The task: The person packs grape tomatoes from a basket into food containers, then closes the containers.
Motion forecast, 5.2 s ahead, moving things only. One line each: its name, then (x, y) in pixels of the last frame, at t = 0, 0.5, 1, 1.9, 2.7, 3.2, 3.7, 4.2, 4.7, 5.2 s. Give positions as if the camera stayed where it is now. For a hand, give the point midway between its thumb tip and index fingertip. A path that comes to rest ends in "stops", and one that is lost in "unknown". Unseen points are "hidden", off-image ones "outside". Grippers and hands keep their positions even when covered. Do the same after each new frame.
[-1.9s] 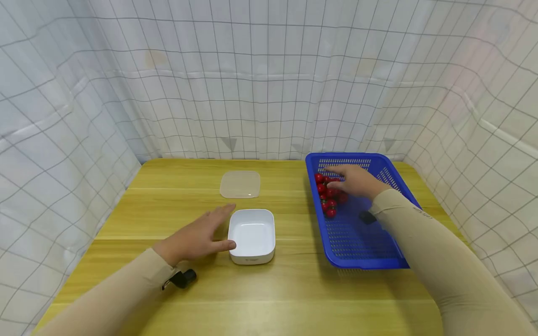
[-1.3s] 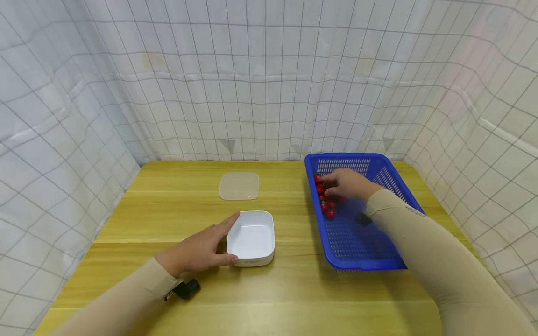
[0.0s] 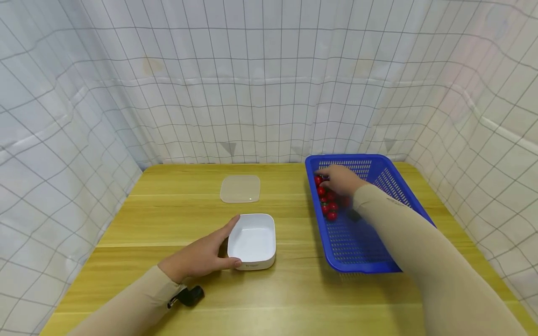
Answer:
red grape tomato: (324, 178) (324, 177) (323, 174) (305, 169) (272, 191) (257, 206) (254, 213) (264, 239) stops
right hand: (308, 179) (308, 181) (312, 176) (295, 171) (263, 195) (248, 210) (244, 216) (260, 190) (322, 172) (320, 189)

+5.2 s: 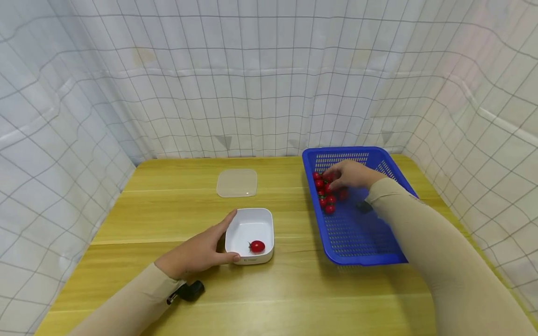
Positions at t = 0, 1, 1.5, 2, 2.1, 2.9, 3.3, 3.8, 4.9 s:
red grape tomato: (319, 184) (319, 184) (319, 182) (322, 177) (322, 175) (319, 171) (316, 170) (311, 169) (269, 190)
right hand: (317, 183) (308, 185) (309, 184) (311, 179) (311, 179) (308, 173) (306, 173) (301, 173) (261, 194)

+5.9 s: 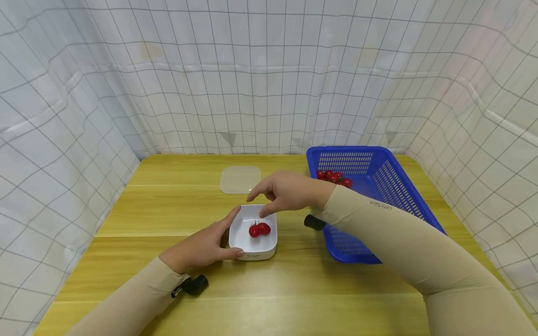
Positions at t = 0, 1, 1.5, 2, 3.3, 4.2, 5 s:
right hand: (246, 209) (318, 156) (327, 171) (324, 178) stops

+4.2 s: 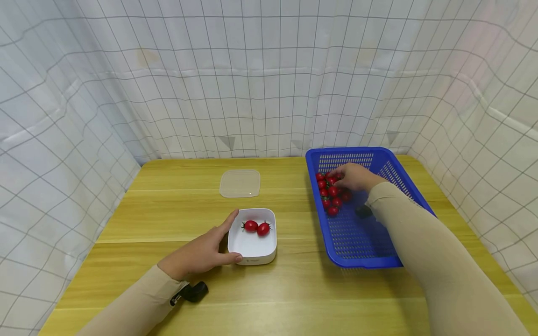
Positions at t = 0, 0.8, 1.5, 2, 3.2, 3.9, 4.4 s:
red grape tomato: (332, 181) (333, 182) (333, 178) (332, 172) (293, 180) (269, 193) (258, 201)
right hand: (323, 181) (323, 182) (323, 180) (321, 174) (285, 182) (262, 198) (253, 205)

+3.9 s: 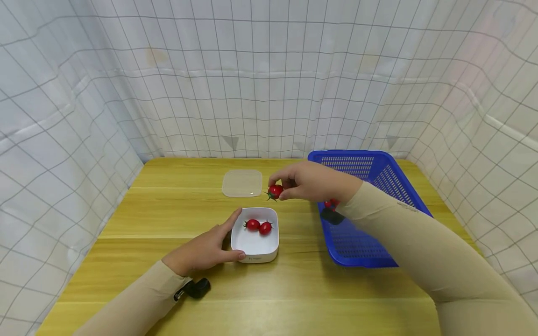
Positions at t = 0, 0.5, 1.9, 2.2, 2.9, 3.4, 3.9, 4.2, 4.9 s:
red grape tomato: (276, 190) (265, 197) (264, 203) (265, 204) (252, 246) stops
right hand: (266, 197) (257, 203) (256, 208) (256, 208) (252, 210) (292, 168) (331, 176) (341, 184) (340, 190)

